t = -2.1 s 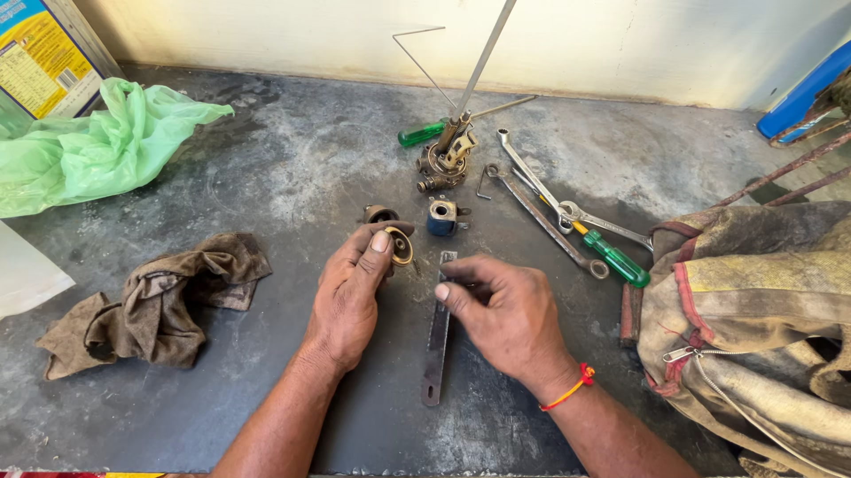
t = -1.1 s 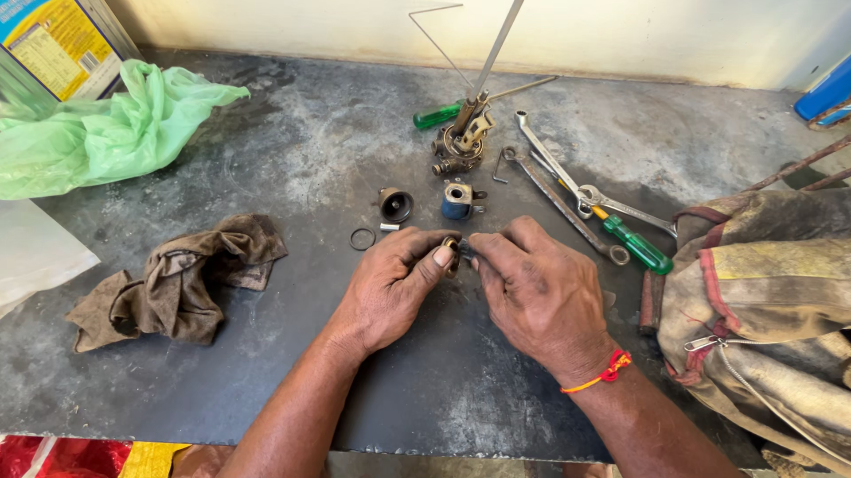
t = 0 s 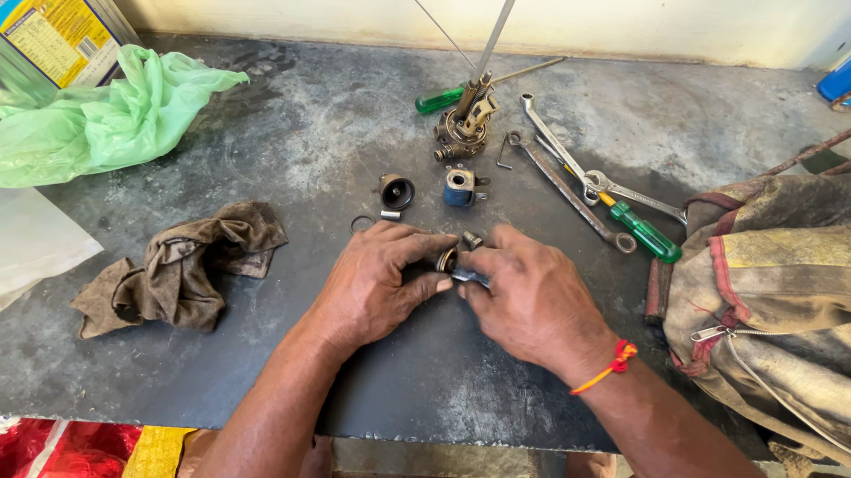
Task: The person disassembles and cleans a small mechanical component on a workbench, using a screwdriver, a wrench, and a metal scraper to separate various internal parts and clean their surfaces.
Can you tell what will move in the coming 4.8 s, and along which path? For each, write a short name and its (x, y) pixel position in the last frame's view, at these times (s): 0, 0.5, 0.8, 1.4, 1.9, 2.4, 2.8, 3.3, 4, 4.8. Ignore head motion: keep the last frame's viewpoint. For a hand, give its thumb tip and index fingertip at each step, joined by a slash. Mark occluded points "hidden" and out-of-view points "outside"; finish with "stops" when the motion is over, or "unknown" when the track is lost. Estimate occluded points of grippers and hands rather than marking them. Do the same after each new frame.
flat metal scraper blade: (468, 276) (463, 274) (466, 273) (473, 258) (465, 264) (462, 262) (464, 264) (461, 274) (466, 269) (461, 279)
right hand: (468, 285)/(465, 260) (471, 287)/(472, 262) (476, 279)/(475, 254) (481, 274)/(480, 251) (472, 274)/(471, 252) (473, 279)/(471, 258) (471, 283)/(475, 268) (470, 283)/(469, 265) (474, 278)/(474, 258) (469, 285)/(471, 265)

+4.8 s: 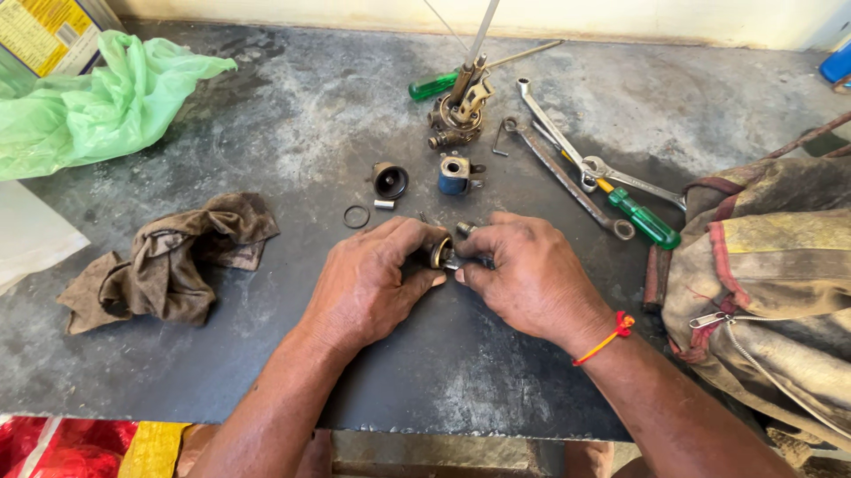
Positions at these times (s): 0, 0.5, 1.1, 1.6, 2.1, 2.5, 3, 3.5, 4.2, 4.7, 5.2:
brass-rimmed cylindrical part: (440, 252) (436, 243) (438, 250) (437, 242) (440, 243) (435, 245) (439, 247) (435, 245) (436, 238) (425, 231) (430, 253)
flat metal scraper blade: (455, 264) (452, 248) (451, 263) (455, 247) (456, 249) (460, 247) (460, 256) (457, 249) (459, 249) (530, 216) (517, 223)
left hand: (439, 278)/(441, 240) (436, 276)/(441, 222) (443, 274)/(441, 231) (440, 272)/(434, 229) (440, 270)/(445, 215) (436, 271)/(433, 232) (439, 269)/(432, 231) (435, 272)/(441, 229) (435, 267)/(430, 227) (430, 257)/(424, 207) (427, 273)/(451, 223)
right hand: (463, 271)/(465, 250) (463, 268)/(463, 247) (462, 270)/(464, 250) (467, 265)/(469, 245) (467, 259)/(464, 243) (462, 264)/(466, 243) (457, 265)/(463, 250) (464, 266)/(466, 249) (462, 264)/(465, 243) (517, 231)/(527, 202) (500, 236)/(510, 202)

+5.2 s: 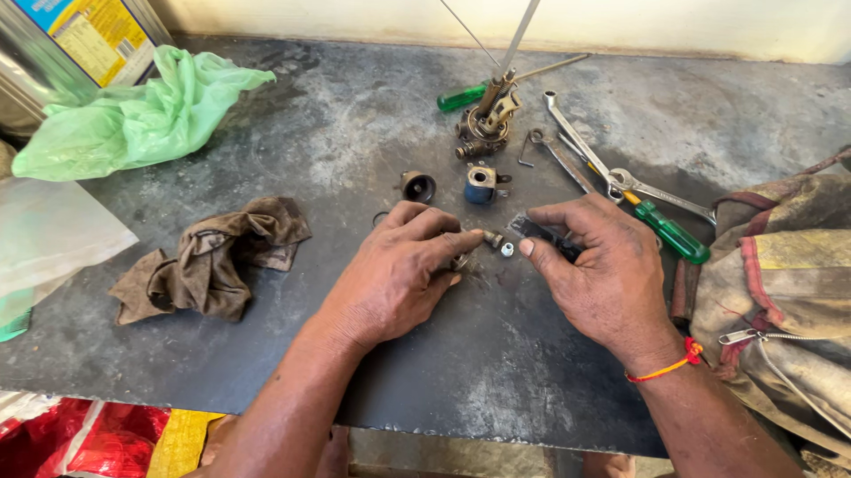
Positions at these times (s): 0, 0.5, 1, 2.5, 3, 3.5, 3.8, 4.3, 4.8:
brass-rimmed cylindrical part: (456, 262) (459, 242) (433, 238) (406, 251) (426, 257) (450, 272) (455, 272) (453, 274) (434, 256)
flat metal scraper blade: (543, 235) (547, 221) (536, 291) (488, 214) (534, 220) (505, 240) (508, 236) (493, 237) (506, 216)
left hand: (452, 282)/(477, 233) (460, 257)/(463, 215) (400, 211)/(440, 208) (370, 200)/(415, 232) (394, 205)/(425, 245) (433, 211)/(446, 257) (441, 211)/(449, 257) (439, 207)/(445, 251) (400, 204)/(426, 228)
right hand: (525, 247)/(536, 214) (536, 238)/(541, 208) (529, 240)/(535, 205) (476, 252)/(480, 241) (479, 267)/(495, 241) (461, 279)/(472, 253) (459, 269)/(471, 252) (464, 277)/(472, 256) (519, 261)/(535, 245)

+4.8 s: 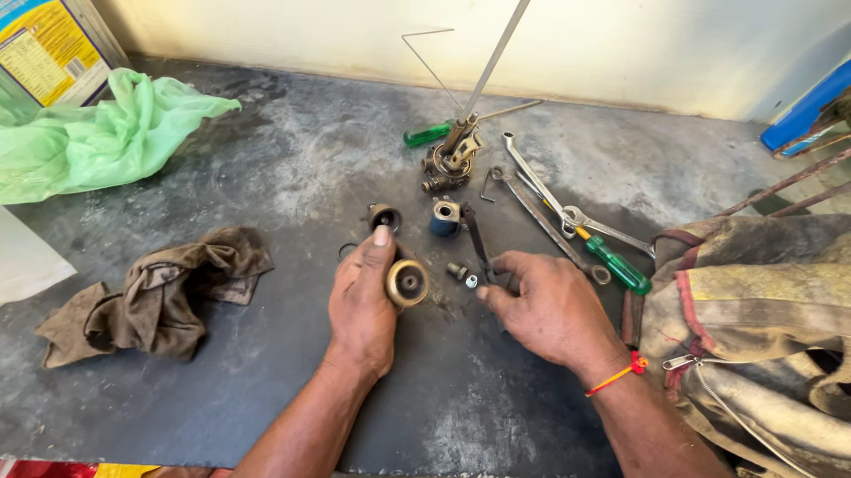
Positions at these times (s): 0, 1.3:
flat metal scraper blade: (477, 244) (487, 276)
right hand: (487, 287)/(502, 271) (610, 267)/(614, 236)

